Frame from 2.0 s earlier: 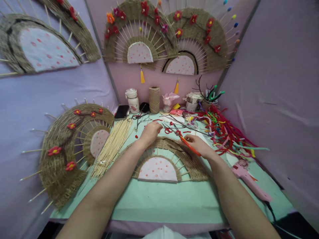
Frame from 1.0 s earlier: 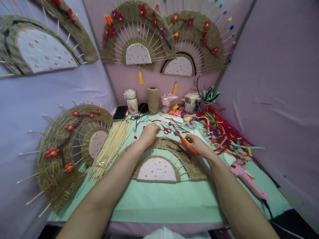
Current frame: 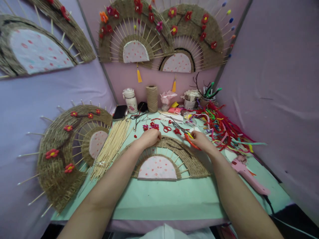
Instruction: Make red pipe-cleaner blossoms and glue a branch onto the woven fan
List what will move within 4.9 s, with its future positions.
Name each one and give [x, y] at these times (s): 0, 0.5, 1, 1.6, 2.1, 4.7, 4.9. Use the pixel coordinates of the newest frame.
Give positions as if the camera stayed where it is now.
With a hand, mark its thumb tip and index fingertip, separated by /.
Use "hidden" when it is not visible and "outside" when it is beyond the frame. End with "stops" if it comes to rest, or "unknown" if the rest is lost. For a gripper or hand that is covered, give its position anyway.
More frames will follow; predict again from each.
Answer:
large orange and yellow scissors: [188, 137] [188, 137] [188, 137] [190, 137] [195, 132] stops
left hand: [158, 139]/[161, 140] [160, 140]/[163, 141] [162, 141]/[164, 143] [150, 132]/[152, 134] [153, 137]/[153, 138] unknown
right hand: [183, 137]/[191, 139] [182, 138]/[191, 139] [182, 137]/[191, 139] [184, 136]/[192, 139] [194, 133]/[200, 133] [197, 136]/[202, 134] [197, 135]/[202, 134]

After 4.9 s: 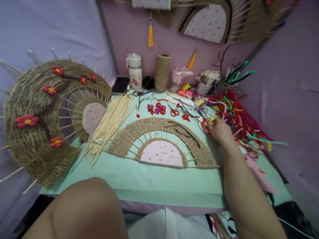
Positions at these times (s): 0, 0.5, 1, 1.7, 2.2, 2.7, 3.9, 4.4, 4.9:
large orange and yellow scissors: [208, 121] [209, 120] [214, 119] [228, 122] [232, 118] [223, 117] [215, 118] stops
thin forked brown twig: hidden [185, 108] [185, 108] [185, 110] [185, 104] [141, 101] [133, 126] [132, 126] [140, 111]
right hand: [208, 124]/[212, 123] [208, 123]/[212, 122] [210, 119]/[216, 118] [221, 121]/[229, 123] [226, 113]/[231, 116] [217, 115]/[223, 117] [209, 119]/[215, 120] [210, 119]/[217, 120] [212, 120]/[221, 119]

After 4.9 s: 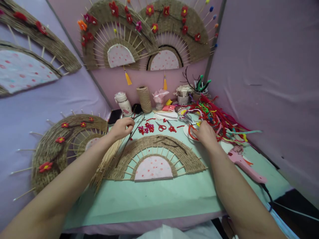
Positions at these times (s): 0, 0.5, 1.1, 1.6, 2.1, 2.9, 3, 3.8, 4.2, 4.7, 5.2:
thin curved dark twig: hidden hidden [169, 137] [172, 142] [164, 134] [157, 137] [158, 136] stops
left hand: [131, 126]/[134, 129] [164, 111]/[164, 112] [157, 139]/[157, 140] [164, 144]/[166, 144] [149, 140]/[154, 141] [143, 143]/[146, 143] [144, 143]/[146, 144] [150, 143]/[151, 146] [150, 142]/[151, 146] [151, 143]/[152, 144] [147, 141]/[149, 142]
right hand: [193, 128]/[201, 124] [196, 130]/[202, 126] [181, 143]/[184, 144] [182, 148]/[183, 148] [179, 142]/[179, 142] [174, 142]/[174, 143] stops

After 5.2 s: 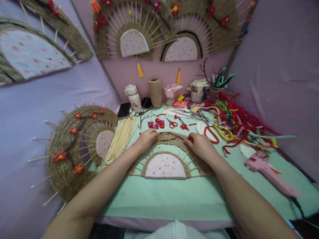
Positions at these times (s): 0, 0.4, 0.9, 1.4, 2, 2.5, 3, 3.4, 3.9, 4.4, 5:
left hand: [158, 137]/[159, 137] [161, 137]/[162, 138] [153, 139]/[154, 139] [155, 140]/[156, 141] [154, 136]/[155, 139] [158, 134]/[158, 136] [159, 135]/[159, 136] [159, 135]/[159, 137] [163, 119]/[164, 122] [144, 120]/[146, 121] [142, 124]/[140, 125]
right hand: [185, 140]/[189, 142] [186, 140]/[189, 142] [186, 140]/[189, 142] [185, 141]/[188, 142] [185, 141]/[188, 142] [185, 141]/[188, 143] [185, 141]/[188, 143] [185, 141]/[188, 143] [186, 141]/[188, 143] [187, 138]/[190, 141] [204, 131]/[206, 133]

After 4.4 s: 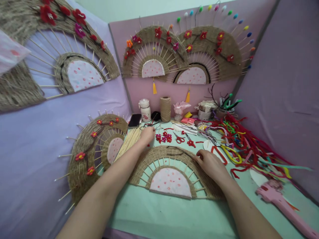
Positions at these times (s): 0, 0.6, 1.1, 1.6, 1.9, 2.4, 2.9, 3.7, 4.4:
large orange and yellow scissors: [217, 149] [217, 149] [217, 149] [223, 147] [224, 146] [227, 141] [228, 139] [227, 141] [231, 144]
long brown branch: hidden hidden hidden hidden hidden hidden [195, 128] [189, 122] [190, 127]
left hand: [154, 132]/[155, 133] [151, 135]/[148, 136] [145, 128]/[144, 131] [145, 131]/[143, 134] [150, 132]/[145, 132] [184, 122]/[187, 123] [186, 120]/[186, 121] [180, 122]/[182, 118] [179, 124]/[180, 120]
right hand: [194, 155]/[197, 158] [212, 150]/[214, 152] [211, 149]/[213, 152] [219, 152]/[223, 152] [220, 156]/[222, 156] [224, 152]/[226, 148] [222, 154]/[222, 151] [203, 149]/[206, 146] [205, 149]/[206, 150]

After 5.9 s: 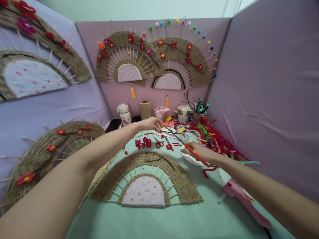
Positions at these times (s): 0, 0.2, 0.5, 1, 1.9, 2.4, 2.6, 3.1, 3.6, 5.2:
large orange and yellow scissors: [190, 149] [189, 146] [193, 142] [193, 145] [188, 144] [190, 144] [187, 141] [187, 141] [186, 140] [188, 149]
long brown branch: [172, 131] [173, 132] [168, 124] [164, 114] [177, 114] [178, 115] [179, 116] [178, 117] [180, 119] [159, 115]
left hand: [164, 131]/[161, 126] [166, 131]/[165, 126] [161, 128]/[160, 123] [160, 127]/[157, 122] [173, 136]/[173, 135] [176, 139]/[175, 139] [176, 141]/[176, 143] [180, 139]/[177, 141] [172, 142]/[176, 139] [145, 127]/[147, 128]
right hand: [179, 150]/[188, 152] [177, 144]/[188, 148] [181, 142]/[192, 147] [181, 144]/[190, 149] [179, 140]/[184, 152] [182, 137]/[184, 150] [181, 133]/[181, 147] unknown

